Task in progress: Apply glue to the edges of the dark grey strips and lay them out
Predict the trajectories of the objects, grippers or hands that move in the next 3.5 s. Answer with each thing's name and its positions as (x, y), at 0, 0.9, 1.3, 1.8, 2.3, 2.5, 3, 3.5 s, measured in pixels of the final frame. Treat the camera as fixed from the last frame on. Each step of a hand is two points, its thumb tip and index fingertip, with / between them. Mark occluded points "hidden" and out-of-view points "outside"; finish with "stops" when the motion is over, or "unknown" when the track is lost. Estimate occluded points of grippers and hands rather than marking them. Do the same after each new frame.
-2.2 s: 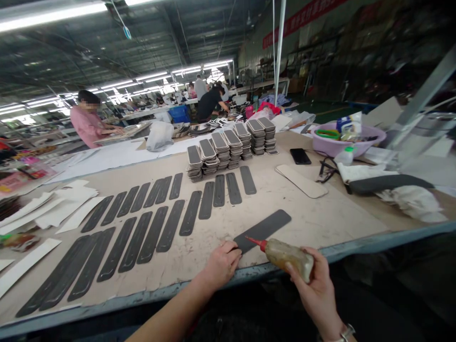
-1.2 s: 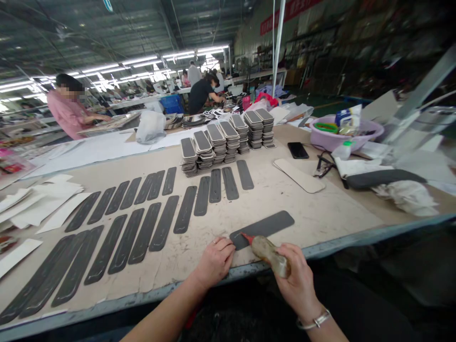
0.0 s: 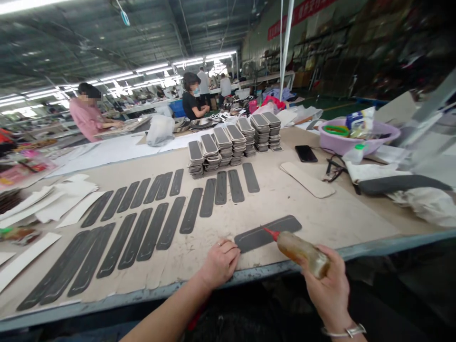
glue bottle with red nozzle: (301, 253) (278, 270) (310, 265) (323, 249) (299, 253) (314, 251) (326, 243) (334, 246)
right hand: (301, 258)/(316, 247) (283, 275)/(289, 263) (310, 267)/(321, 256) (323, 251)/(340, 246) (301, 257)/(309, 248) (314, 254)/(327, 247) (327, 245)/(342, 240) (333, 247)/(349, 242)

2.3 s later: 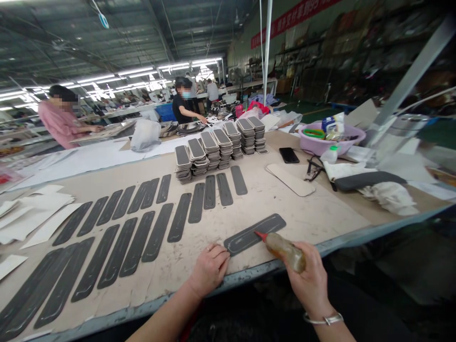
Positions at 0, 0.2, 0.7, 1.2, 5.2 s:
glue bottle with red nozzle: (284, 251) (297, 248) (307, 239) (314, 241) hidden
wide curved dark grey piece: (369, 180) (369, 180) (369, 180) (369, 180) (398, 170)
left hand: (227, 259)/(232, 256) (227, 258)/(232, 256) (227, 256)/(232, 256) (228, 255)/(233, 256) (349, 178)/(343, 175)
right hand: (286, 255)/(292, 246) (297, 251)/(308, 243) (308, 241)/(321, 235) (313, 242)/(327, 237) unknown

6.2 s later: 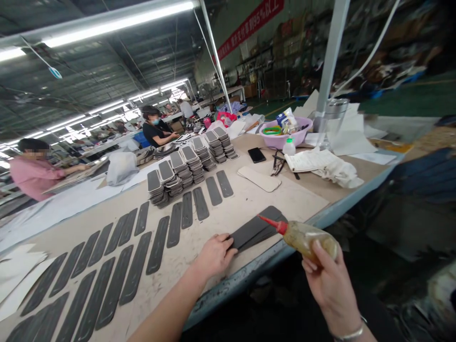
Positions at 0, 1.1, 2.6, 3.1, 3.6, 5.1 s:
glue bottle with red nozzle: (308, 240) hidden (173, 305) (195, 287) (212, 273) hidden
dark grey strip: (253, 227) (201, 258) (195, 267) stops
left hand: (235, 249)/(235, 244) (171, 304)/(180, 295) (156, 319)/(165, 309) (159, 324)/(166, 314) (156, 323)/(163, 312) (166, 320)/(171, 311)

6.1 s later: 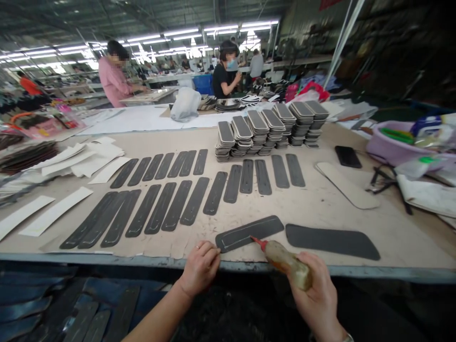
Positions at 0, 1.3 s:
glue bottle with red nozzle: (286, 263) (312, 245)
right hand: (291, 269)/(297, 258) (315, 248)/(326, 242)

